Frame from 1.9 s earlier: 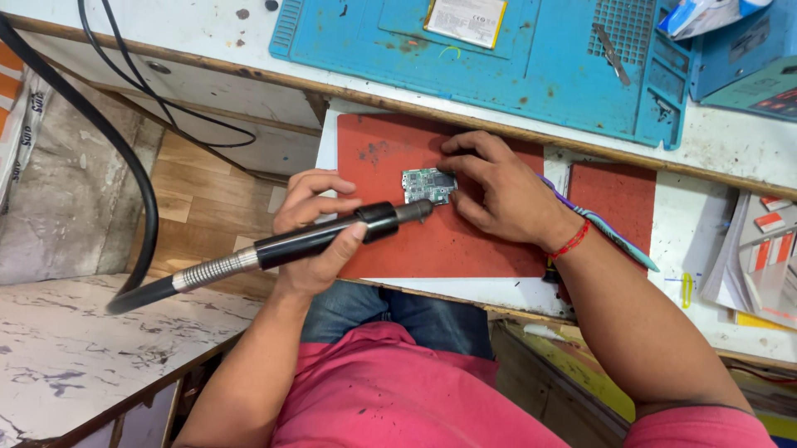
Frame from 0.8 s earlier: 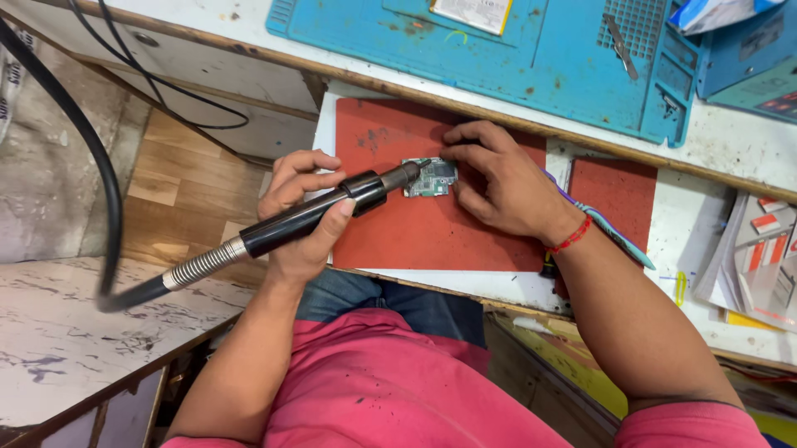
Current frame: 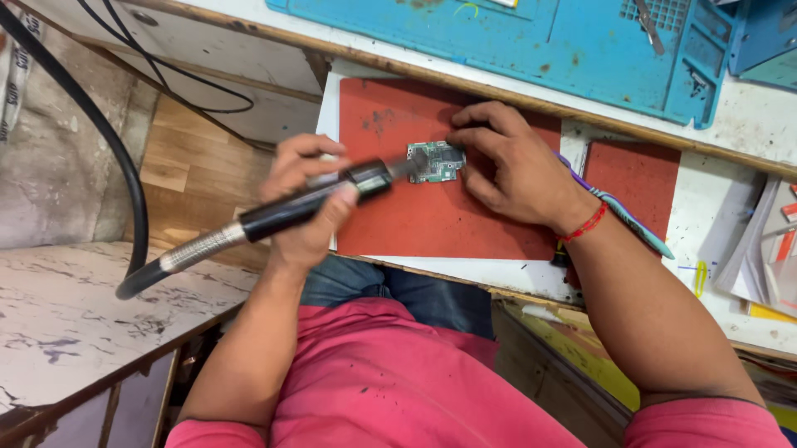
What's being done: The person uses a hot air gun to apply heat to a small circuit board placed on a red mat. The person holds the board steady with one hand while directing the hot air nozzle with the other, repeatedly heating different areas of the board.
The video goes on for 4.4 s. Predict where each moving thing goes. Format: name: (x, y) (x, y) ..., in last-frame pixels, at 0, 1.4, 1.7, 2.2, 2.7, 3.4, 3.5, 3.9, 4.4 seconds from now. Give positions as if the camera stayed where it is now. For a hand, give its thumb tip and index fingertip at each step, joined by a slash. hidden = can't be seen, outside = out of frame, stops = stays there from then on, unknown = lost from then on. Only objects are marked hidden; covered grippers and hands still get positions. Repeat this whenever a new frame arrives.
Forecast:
black hot air gun: (303, 207) (299, 197) (300, 206) (293, 201) (305, 211) (317, 209) (312, 199) (320, 212) (320, 205)
left hand: (359, 200)/(349, 176) (357, 187)/(344, 165) (357, 197)/(349, 179) (347, 185)/(337, 167) (353, 191)/(341, 169) (370, 201)/(356, 172) (365, 189)/(349, 161) (375, 202)/(357, 168) (379, 193)/(362, 161)
right hand: (468, 175)/(453, 141) (465, 176)/(453, 140) (456, 196)/(443, 138) (457, 177)/(450, 126) (461, 183)/(448, 134) (463, 183)/(448, 132) (461, 179)/(450, 129) (465, 173)/(454, 131) (467, 171)/(455, 131)

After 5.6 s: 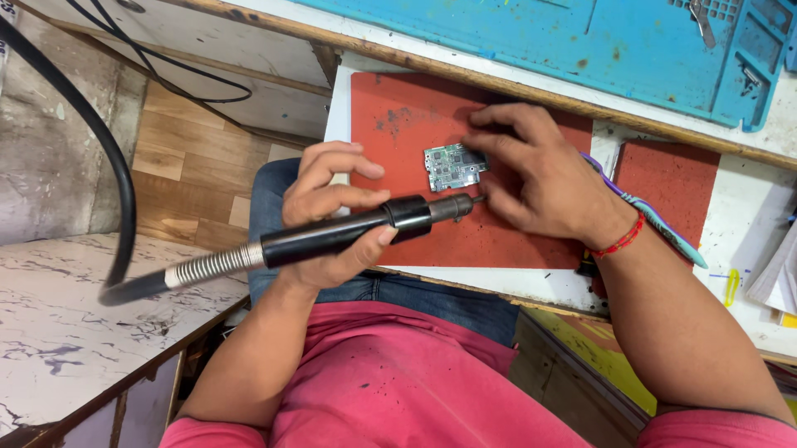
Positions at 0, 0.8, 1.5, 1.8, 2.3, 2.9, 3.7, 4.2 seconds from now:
black hot air gun: (330, 236) (299, 219) (299, 220) (308, 237) (317, 237) (324, 218) (332, 236) (322, 225)
left hand: (387, 225)/(376, 197) (357, 204)/(348, 186) (354, 202)/(344, 186) (367, 219)/(358, 199) (370, 216)/(359, 194) (388, 210)/(368, 177) (387, 218)/(370, 189) (381, 210)/(364, 182)

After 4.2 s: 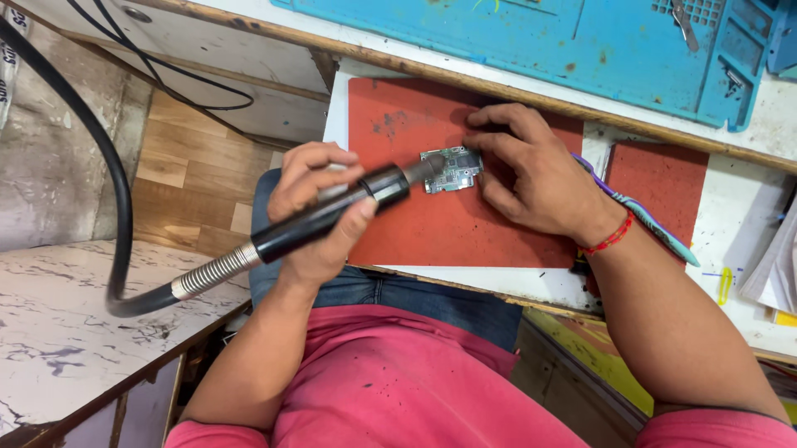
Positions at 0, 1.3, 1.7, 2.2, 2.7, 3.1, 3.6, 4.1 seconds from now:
black hot air gun: (318, 220) (301, 221) (311, 225) (309, 219) (306, 205) (320, 224) (329, 226) (329, 221)
left hand: (374, 204)/(358, 178) (352, 200)/(344, 179) (359, 197)/(346, 175) (360, 199)/(348, 181) (356, 190)/(342, 168) (376, 205)/(360, 178) (384, 216)/(370, 188) (388, 216)/(374, 188)
right hand: (488, 177)/(468, 138) (472, 188)/(466, 138) (476, 185)/(463, 136) (479, 187)/(465, 138) (475, 185)/(465, 132) (481, 182)/(466, 133) (486, 174)/(470, 133) (485, 172)/(467, 134)

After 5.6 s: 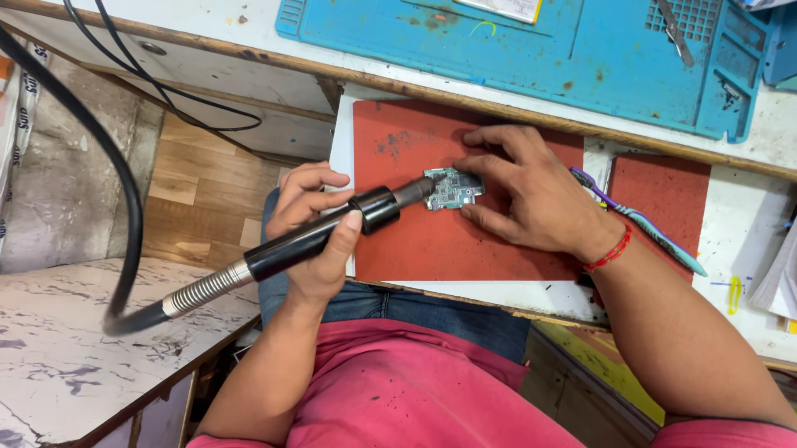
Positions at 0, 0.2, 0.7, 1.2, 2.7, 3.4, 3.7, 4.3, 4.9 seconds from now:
black hot air gun: (310, 240) (313, 238) (304, 237) (313, 242) (332, 244) (333, 238) (328, 233) (332, 232) (335, 241)
left hand: (365, 222)/(357, 204) (361, 214)/(351, 197) (355, 219)/(348, 205) (368, 227)/(359, 208) (378, 226)/(366, 200) (384, 228)/(371, 196) (383, 216)/(367, 191) (390, 225)/(375, 194) (381, 222)/(369, 195)
right hand: (470, 212)/(461, 162) (474, 209)/(466, 160) (473, 212)/(467, 165) (474, 211)/(466, 163) (484, 206)/(466, 161) (481, 203)/(466, 154) (486, 203)/(468, 154) (488, 196)/(472, 152) (487, 193)/(471, 153)

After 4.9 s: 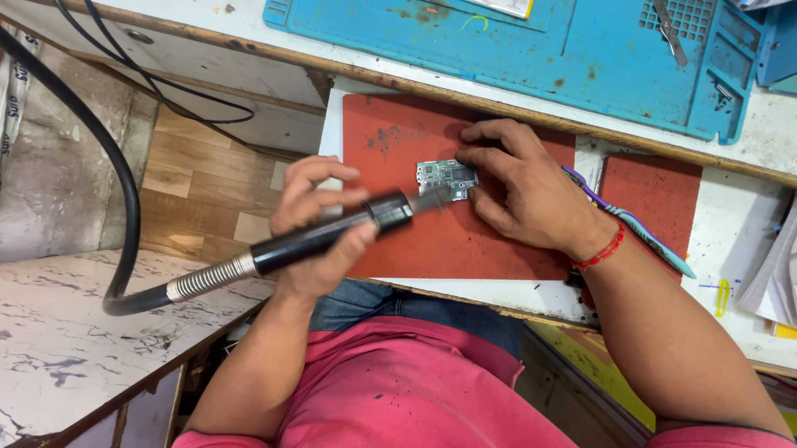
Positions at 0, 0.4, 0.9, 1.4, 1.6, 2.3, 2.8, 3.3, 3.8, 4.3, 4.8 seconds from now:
black hot air gun: (319, 240) (321, 238) (324, 243) (315, 249) (318, 252) (315, 246) (333, 232) (312, 241) (283, 243) (308, 232) (301, 230)
left hand: (366, 222)/(355, 194) (377, 227)/(364, 195) (374, 229)/(362, 198) (363, 223)/(350, 201) (368, 229)/(353, 207) (364, 228)/(351, 204) (392, 226)/(371, 190) (373, 232)/(362, 206) (336, 219)/(332, 203) (356, 215)/(347, 194) (349, 213)/(340, 194)

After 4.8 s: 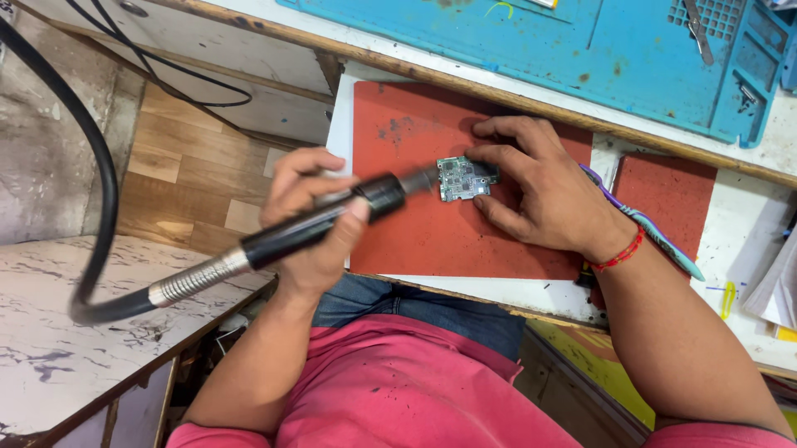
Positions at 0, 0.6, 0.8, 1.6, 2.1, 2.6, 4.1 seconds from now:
black hot air gun: (311, 227) (329, 240) (318, 223) (346, 242) (349, 240) (387, 207) outside
small green circuit board: (467, 178) (466, 174) (465, 177) (462, 176) (460, 177) (450, 163) (462, 187)
left hand: (363, 210)/(352, 189) (393, 232)/(380, 202) (383, 219)/(368, 191) (400, 234)/(385, 198) (410, 234)/(389, 195) (318, 218)/(330, 192) (455, 232)/(450, 174)
right hand: (486, 204)/(473, 151) (491, 202)/(475, 148) (492, 201)/(477, 146) (497, 193)/(477, 151) (476, 218)/(471, 153) (476, 217)/(494, 149) (609, 222)/(647, 191)

